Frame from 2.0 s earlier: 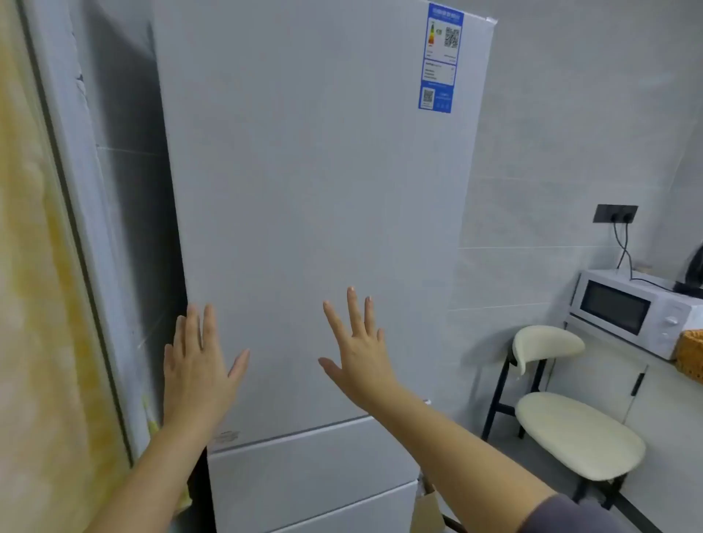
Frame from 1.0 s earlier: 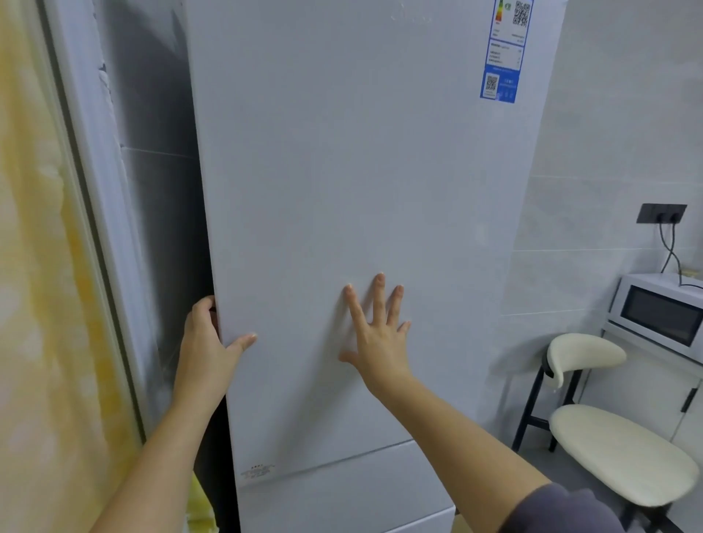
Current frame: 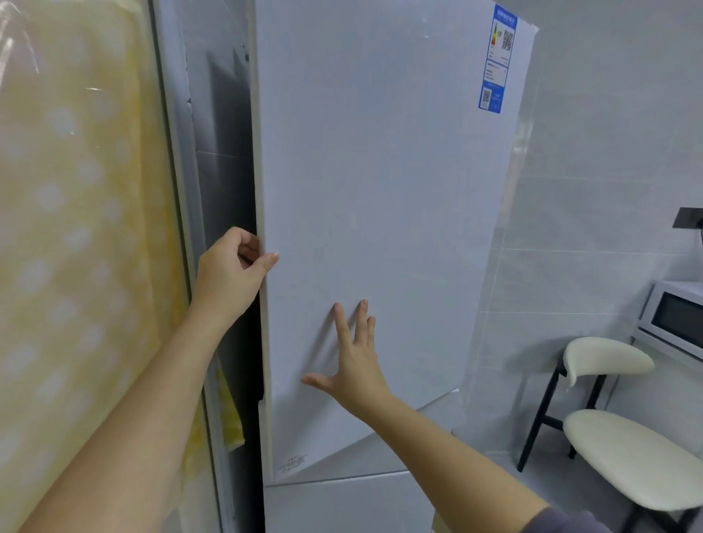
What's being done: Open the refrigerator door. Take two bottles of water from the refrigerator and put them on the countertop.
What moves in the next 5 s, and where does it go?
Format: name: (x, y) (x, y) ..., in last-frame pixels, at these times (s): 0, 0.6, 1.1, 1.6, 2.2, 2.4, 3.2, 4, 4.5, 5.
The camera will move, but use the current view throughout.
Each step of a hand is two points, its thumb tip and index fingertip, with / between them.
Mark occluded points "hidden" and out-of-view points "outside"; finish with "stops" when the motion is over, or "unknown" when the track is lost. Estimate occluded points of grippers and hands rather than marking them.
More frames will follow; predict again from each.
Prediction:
white upper refrigerator door: (379, 225) (399, 247) (423, 252) (466, 259) (584, 273) (598, 267) (614, 248) (570, 237) (563, 243) (571, 255)
left hand: (275, 251)/(263, 245) (318, 283)/(302, 278) (347, 316)/(344, 297) (389, 382)/(396, 365) (544, 422)/(545, 437) (598, 428)/(605, 453) outside outside outside (696, 437)/(665, 364)
right hand: (301, 376)/(340, 302) (302, 395)/(373, 335) (360, 437)/(424, 357) (474, 491)/(509, 387) outside/(683, 492) outside outside outside outside outside

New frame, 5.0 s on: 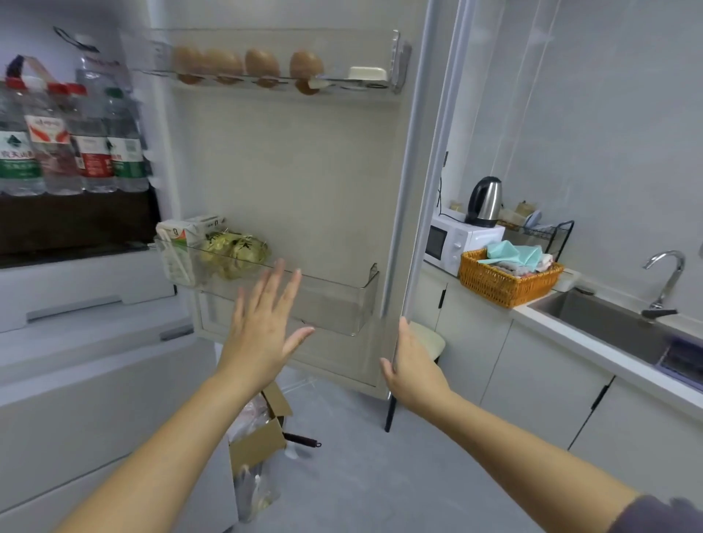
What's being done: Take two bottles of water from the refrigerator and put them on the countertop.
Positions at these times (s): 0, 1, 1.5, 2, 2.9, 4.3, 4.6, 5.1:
green-capped water bottle: outside outside outside outside outside (83, 215) stops
left hand: (311, 325)/(294, 270) (10, 320)/outside outside outside outside outside outside outside
right hand: (383, 356)/(403, 315) (102, 317)/(98, 279) (61, 262)/(45, 232) (110, 266)/(81, 250) (6, 257)/(31, 226) (61, 242)/(73, 226) stops

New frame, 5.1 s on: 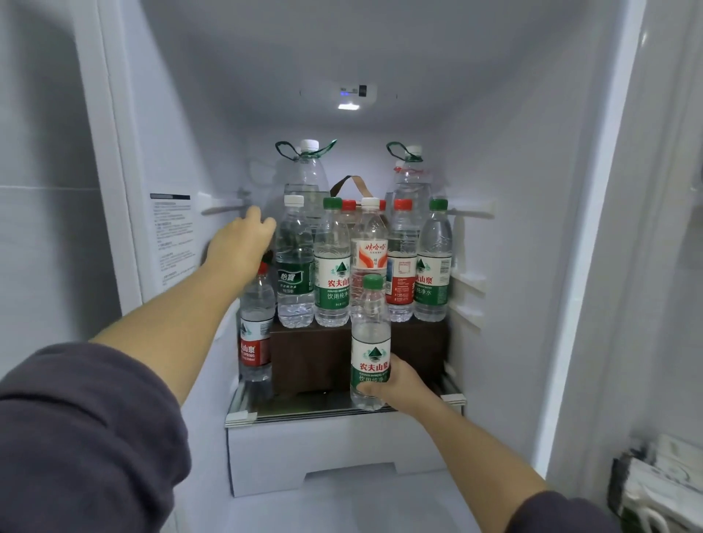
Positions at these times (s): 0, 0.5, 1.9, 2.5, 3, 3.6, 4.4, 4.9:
green-capped water bottle: (371, 344) (375, 346) (381, 342) (382, 341) (388, 347) (467, 448) outside hidden
red-capped water bottle: hidden (242, 230) (311, 345) (310, 342) (313, 347) (359, 437) outside hidden
left hand: (237, 250)/(258, 235) (245, 216)/(253, 198) (326, 294)/(315, 274) (327, 362)/(294, 341) (335, 361)/(311, 343) (390, 480)/(354, 430) outside unknown
right hand: (359, 391)/(366, 363) (361, 392)/(372, 369) (364, 387)/(380, 364) (362, 362)/(387, 344) (363, 365)/(388, 345) (423, 475)/(458, 433) outside unknown

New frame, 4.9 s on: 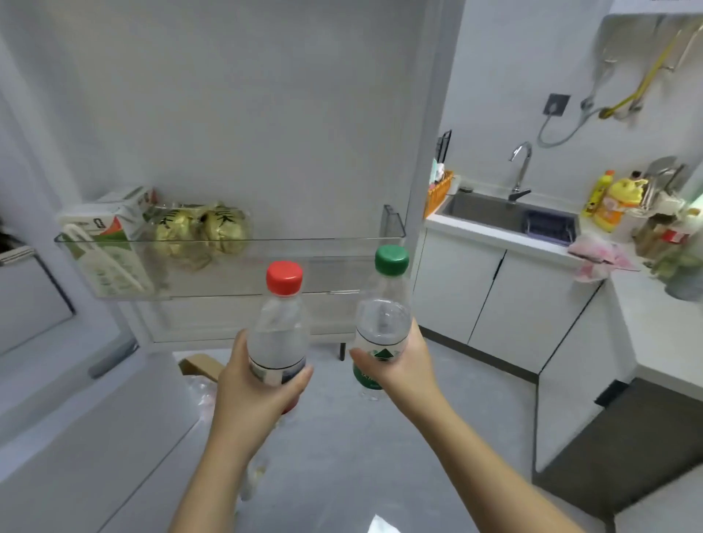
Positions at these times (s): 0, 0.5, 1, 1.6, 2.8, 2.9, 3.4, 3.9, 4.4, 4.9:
green-capped water bottle: (382, 321) (583, 316) outside outside outside outside outside outside outside outside
red-capped water bottle: (279, 337) (539, 328) (662, 306) outside outside outside outside outside stops
left hand: (309, 374)/(282, 346) (518, 364)/(506, 330) (632, 344)/(623, 310) (696, 298)/(687, 275) outside outside outside outside stops
right hand: (355, 356)/(373, 321) (540, 345)/(572, 319) (657, 339)/(687, 314) outside outside outside outside outside outside outside

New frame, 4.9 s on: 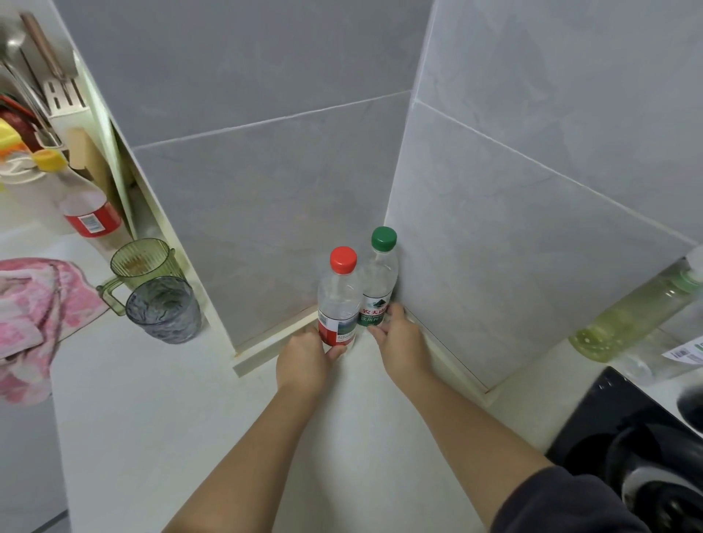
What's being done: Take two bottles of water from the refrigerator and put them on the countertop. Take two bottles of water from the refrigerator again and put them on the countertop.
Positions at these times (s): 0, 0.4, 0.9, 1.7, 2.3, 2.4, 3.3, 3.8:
left hand: (342, 343)/(318, 336) (306, 432)/(264, 372) outside unknown
right hand: (370, 328)/(385, 317) (363, 396)/(380, 344) outside unknown

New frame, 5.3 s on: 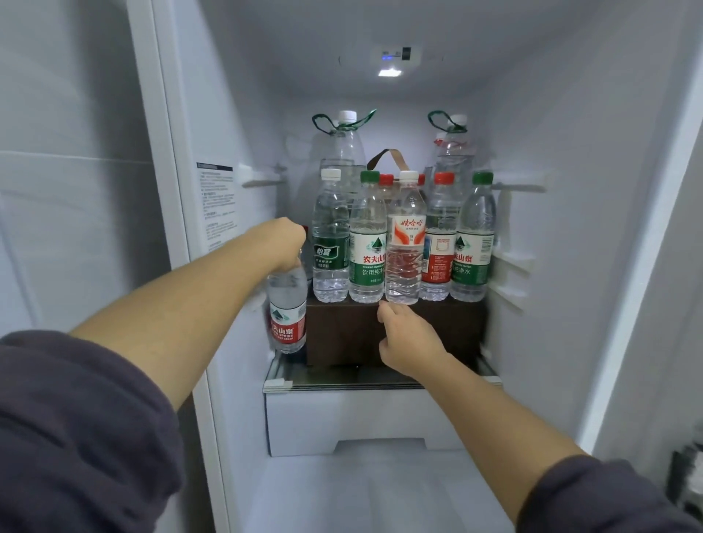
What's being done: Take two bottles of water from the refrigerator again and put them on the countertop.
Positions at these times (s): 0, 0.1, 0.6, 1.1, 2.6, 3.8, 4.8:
red-capped water bottle: (288, 299) (286, 297) (323, 324) (336, 325) (410, 321) (409, 318) (436, 335)
green-capped water bottle: hidden hidden (291, 298) (291, 298) (297, 287) (343, 320) (368, 321)
left hand: (294, 256)/(287, 248) (295, 249)/(289, 243) (330, 273)/(328, 261) (320, 242)/(306, 224) (302, 253)/(294, 246) (350, 275)/(361, 264) (387, 357)/(362, 327)
right hand: (386, 336)/(379, 316) (386, 336)/(380, 317) (383, 351)/(376, 317) (319, 356)/(339, 330) (393, 349)/(413, 323) (393, 349)/(418, 328) (407, 368)/(434, 341)

